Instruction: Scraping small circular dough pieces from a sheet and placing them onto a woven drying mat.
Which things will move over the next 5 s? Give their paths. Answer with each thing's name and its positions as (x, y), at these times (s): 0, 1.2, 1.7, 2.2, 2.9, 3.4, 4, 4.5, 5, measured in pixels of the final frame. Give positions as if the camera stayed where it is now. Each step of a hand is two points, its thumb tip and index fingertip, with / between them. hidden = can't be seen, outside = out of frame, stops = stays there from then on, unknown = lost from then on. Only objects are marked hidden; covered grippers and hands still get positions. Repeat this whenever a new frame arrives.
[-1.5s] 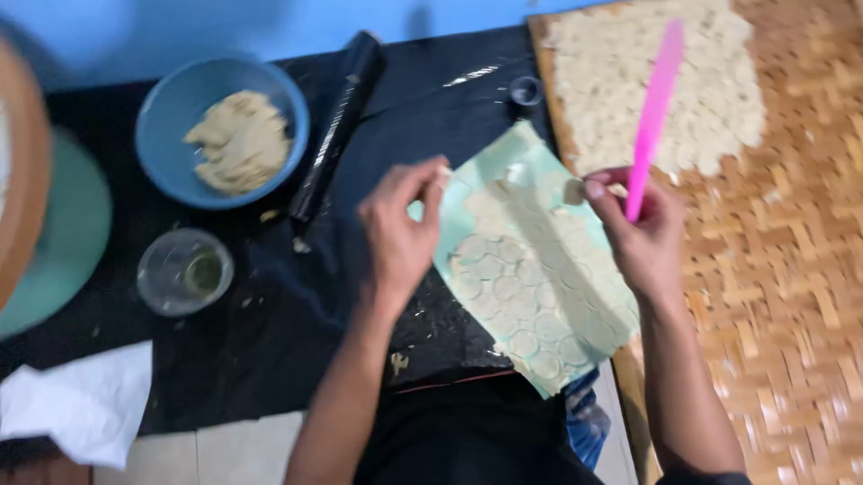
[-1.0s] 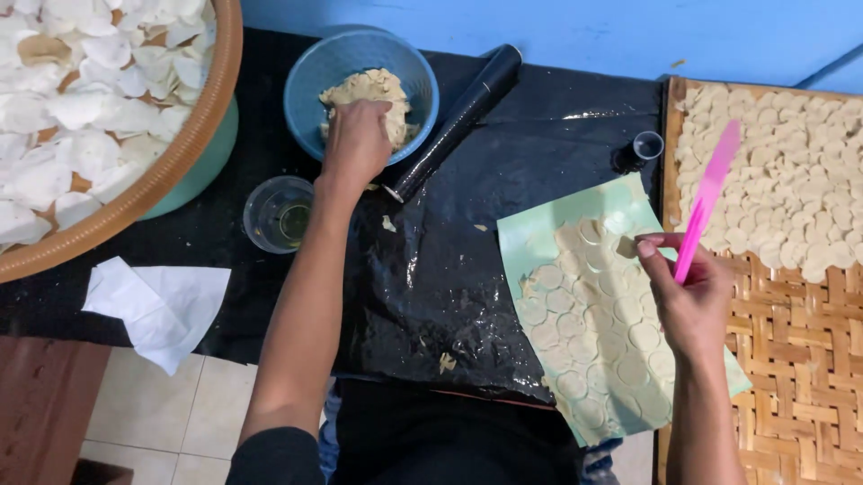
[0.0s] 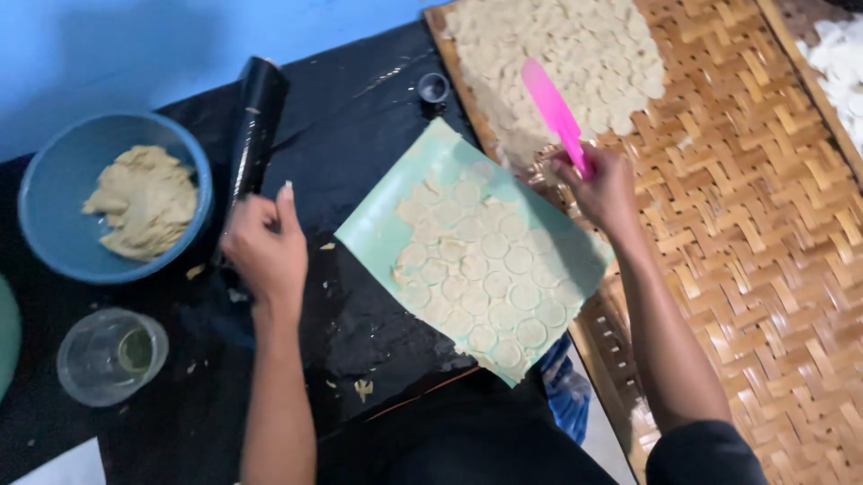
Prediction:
pink spatula: (562, 124) (554, 152) (551, 185) (547, 191) (595, 177) (590, 184) (580, 207) (586, 239) (590, 244)
small dough circle: hidden (481, 180) (481, 180) (485, 181) (548, 143) (544, 157) hidden hidden hidden
left hand: (287, 190)/(276, 218) (327, 243)/(367, 221) (331, 244)/(371, 224) (330, 246)/(370, 227) (330, 248)/(371, 227) (333, 247)/(372, 227) (338, 247)/(373, 226) (342, 230)/(374, 213) (343, 231)/(379, 215)
right hand: (554, 165)/(556, 156) (563, 176)/(573, 170) (561, 207)/(567, 197) (555, 213)/(564, 201) (601, 201)/(608, 198) (604, 213)/(606, 193) (594, 240)/(598, 221) (597, 270)/(601, 252) (597, 271)/(610, 260)

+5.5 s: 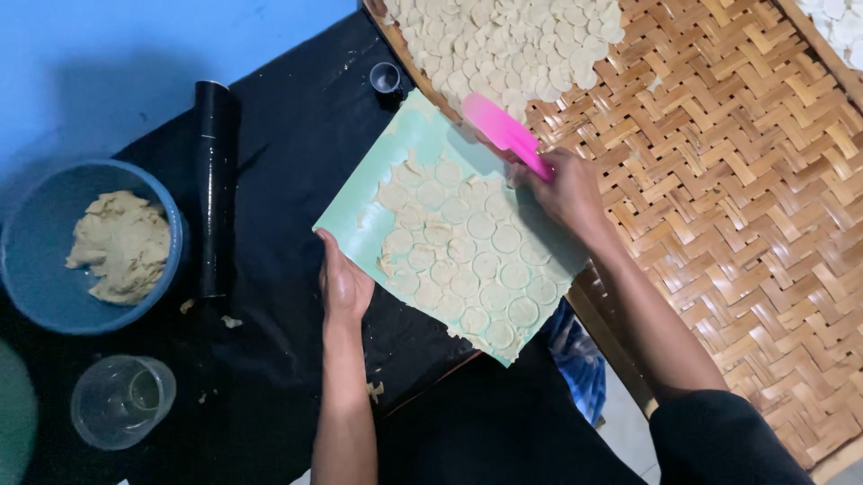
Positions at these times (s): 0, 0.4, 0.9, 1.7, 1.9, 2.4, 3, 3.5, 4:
pink spatula: (516, 139) (513, 92) (492, 100) (500, 160) (499, 167) (571, 118) (587, 129) (515, 201) (379, 337)
small dough circle: (449, 172) (449, 172) (449, 172) (449, 173) (447, 182) (523, 104) (513, 109) hidden hidden
left hand: (315, 232)/(351, 208) (316, 230)/(351, 207) (314, 229)/(351, 208) (313, 232)/(350, 209) (314, 232)/(351, 210) (313, 231)/(347, 210) (309, 233)/(346, 210) (298, 247)/(336, 224) (293, 246)/(332, 223)
right hand: (529, 172)/(536, 165) (513, 131)/(527, 125) (511, 130)/(513, 111) (517, 175)/(531, 167) (523, 177)/(531, 170) (586, 134)/(598, 143) (616, 154)/(616, 146) unknown

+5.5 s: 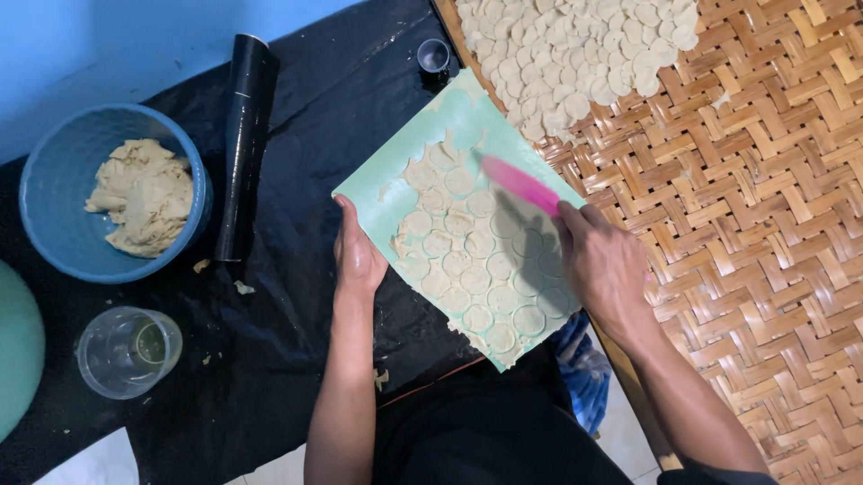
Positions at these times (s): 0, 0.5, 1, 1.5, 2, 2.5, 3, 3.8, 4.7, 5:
pink spatula: (537, 194) (538, 197) (518, 195) (548, 184) (646, 134) (651, 136) (640, 139) (632, 143) (624, 228) (730, 197)
green sheet with cut dough: (479, 220) (480, 219) (486, 221) (482, 222) (481, 226) (481, 226) (481, 225) (482, 227) (484, 257) (493, 205)
small dough circle: (460, 182) (460, 182) (463, 179) (496, 158) (599, 103) (603, 98) (607, 99) (594, 104) hidden hidden
left hand: (335, 198)/(375, 178) (336, 197)/(375, 177) (337, 199)/(376, 179) (338, 200)/(377, 179) (337, 201)/(376, 183) (337, 201)/(374, 183) (338, 201)/(377, 182) (337, 204)/(375, 184) (382, 223)/(395, 228) (374, 235)/(393, 222)
right hand: (553, 222)/(560, 208) (555, 227)/(561, 217) (537, 217)/(541, 206) (576, 217)/(572, 212) (651, 167)/(663, 158) (657, 176)/(668, 155) (654, 192)/(660, 147) (629, 194)/(653, 149) (613, 264)/(607, 280) (695, 217)/(671, 202)

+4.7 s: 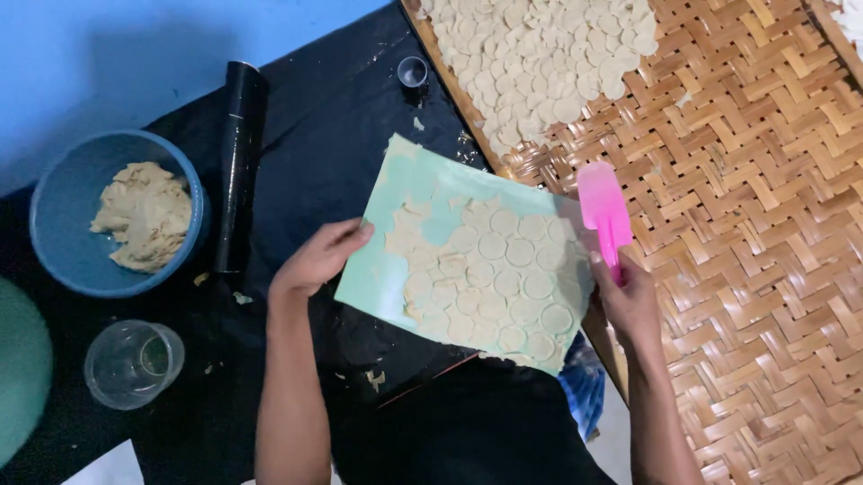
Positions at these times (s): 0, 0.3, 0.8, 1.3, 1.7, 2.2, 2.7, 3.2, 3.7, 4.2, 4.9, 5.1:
pink spatula: (607, 222) (703, 186) (612, 249) (604, 255) (569, 213) (458, 208) (454, 210) (445, 216) (464, 217) (627, 154) stops
green sheet with cut dough: (472, 256) (477, 204) (480, 183) (465, 223) (457, 223) (456, 222) (454, 222) (455, 220) (456, 223) (456, 230) stops
small dough circle: hidden hidden hidden (400, 195) (400, 195) (400, 195) (397, 200) (396, 201) (412, 198) (585, 114) (589, 118) (581, 116)
left hand: (370, 227)/(383, 232) (362, 239)/(380, 226) (491, 304)/(485, 270) (373, 214)/(393, 207) (372, 218)/(389, 208) (362, 224)/(370, 213) (362, 222)/(371, 213) (361, 222)/(371, 213) (362, 224)/(372, 215) (362, 224)/(381, 209) stops
right hand: (598, 257)/(594, 274) (671, 207)/(648, 194) (548, 280)/(551, 259) (566, 299)/(562, 278) (586, 243)/(593, 236) (480, 244)/(478, 223) (474, 236)/(477, 228) (465, 242)/(471, 233) (484, 250)/(476, 243) (635, 180)/(640, 178) (630, 201)/(639, 158) (633, 202)/(640, 154)

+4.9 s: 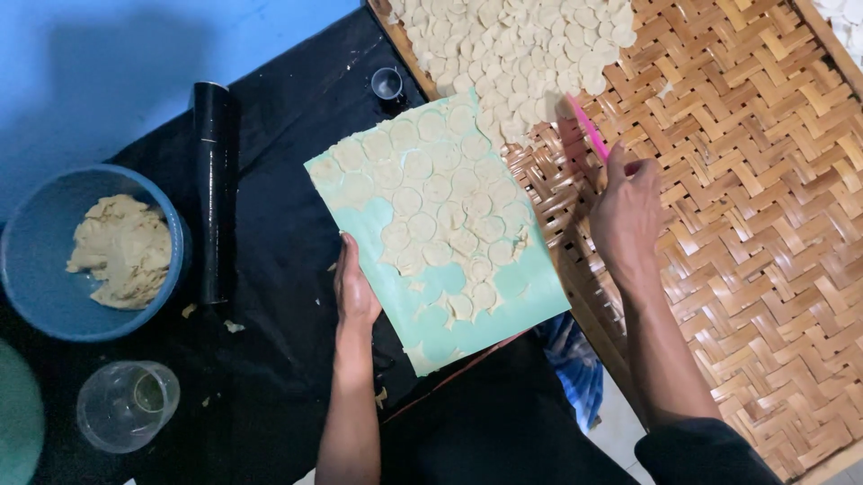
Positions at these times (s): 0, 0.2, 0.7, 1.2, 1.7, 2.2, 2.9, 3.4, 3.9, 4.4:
pink spatula: (595, 139) (599, 138) (446, 197) (418, 197) (418, 198) (409, 204) (604, 155) (638, 136) (638, 133) (402, 195)
small dough circle: (356, 189) (356, 189) (356, 189) (356, 189) (356, 189) (354, 188) (567, 113) (592, 103) (578, 95) hidden
right hand: (611, 189)/(617, 144) (614, 189)/(618, 140) (470, 230)/(470, 213) (442, 231)/(440, 208) (441, 229)/(441, 210) (432, 231)/(433, 225) (610, 189)/(620, 183) (639, 163)/(650, 156) (630, 180)/(646, 155) (427, 231)/(422, 212)

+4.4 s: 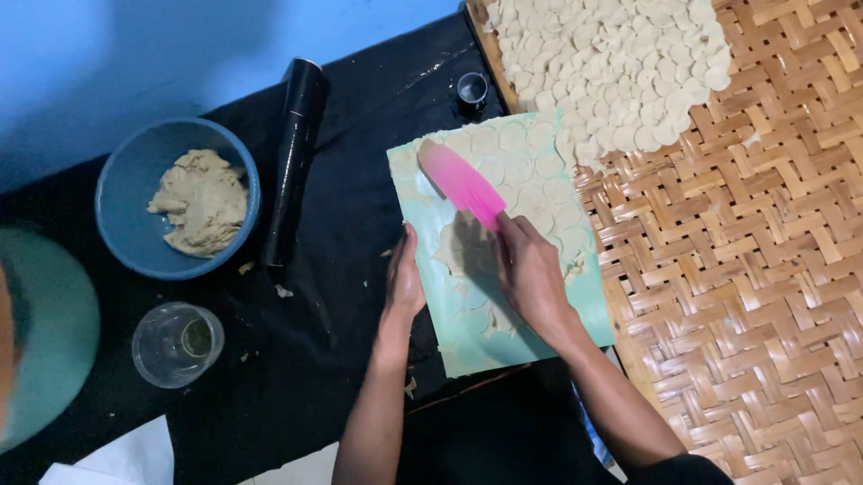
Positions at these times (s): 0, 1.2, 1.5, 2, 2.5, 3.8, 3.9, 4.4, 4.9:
pink spatula: (477, 197) (455, 192) (483, 197) (735, 178) (732, 165) (494, 186) (491, 186) (483, 185) (493, 205)
small dough circle: (405, 162) (405, 164) (432, 167) (704, 133) (699, 123) hidden hidden hidden hidden
small dough circle: (430, 150) (430, 150) (430, 150) (430, 150) (430, 150) (430, 150) (430, 150) (429, 153) (436, 175)
right hand: (494, 236)/(493, 217) (470, 226)/(472, 222) (502, 238)/(493, 227) (727, 213)/(733, 212) (723, 195)/(733, 192) (510, 227)/(509, 202) (510, 228)/(508, 203) (499, 222)/(500, 215) (516, 247)/(507, 234)

